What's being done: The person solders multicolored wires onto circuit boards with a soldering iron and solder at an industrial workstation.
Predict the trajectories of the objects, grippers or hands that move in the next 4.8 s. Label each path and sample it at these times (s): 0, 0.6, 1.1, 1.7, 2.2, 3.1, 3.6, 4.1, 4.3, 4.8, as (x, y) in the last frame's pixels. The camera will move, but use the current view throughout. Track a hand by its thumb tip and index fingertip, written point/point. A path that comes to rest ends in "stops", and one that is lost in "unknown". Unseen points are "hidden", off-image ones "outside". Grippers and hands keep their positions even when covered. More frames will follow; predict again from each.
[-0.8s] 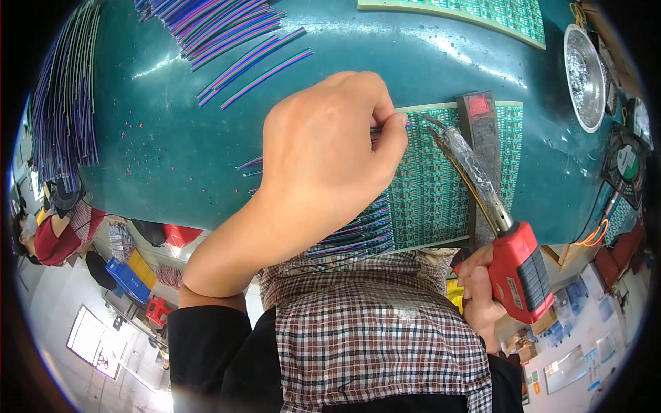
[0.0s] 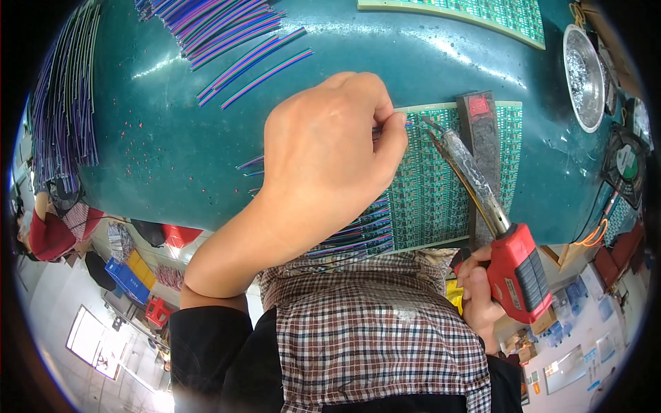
multicolored ribbon wire: (376, 129) (377, 129) (378, 128) (340, 134) stops
multicolored ribbon wire: (264, 76) (264, 76) (264, 76) (275, 78) (286, 80) (390, 130) (379, 142) stops
left hand: (392, 116)/(373, 120) (394, 115)/(372, 120) (392, 114)/(371, 120) (320, 73)/(306, 68) (298, 56)/(284, 58) (393, 137)/(384, 128) (395, 130)/(376, 137) (391, 124)/(373, 135) stops
right hand: (464, 268)/(473, 259) (463, 266)/(469, 263) (461, 268)/(468, 262) (468, 270)/(474, 268) (471, 271)/(474, 271) (468, 271)/(472, 271) (461, 272)/(469, 253) (452, 271)/(457, 259) (461, 269)/(467, 267) (459, 267)/(464, 270)

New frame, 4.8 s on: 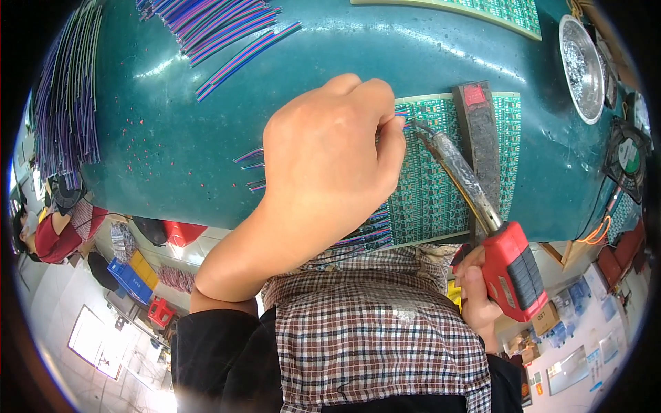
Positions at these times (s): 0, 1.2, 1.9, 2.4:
red soldering gun: (493, 228) (494, 232) (506, 234) (508, 238)
multicolored ribbon wire: (378, 134) (258, 168) (329, 143) (329, 143)
multicolored ribbon wire: (247, 58) (247, 58) (247, 58) (357, 72)
left hand: (390, 118)/(370, 128) (390, 123)/(374, 130) (298, 51)/(283, 46) (336, 82)/(325, 74)

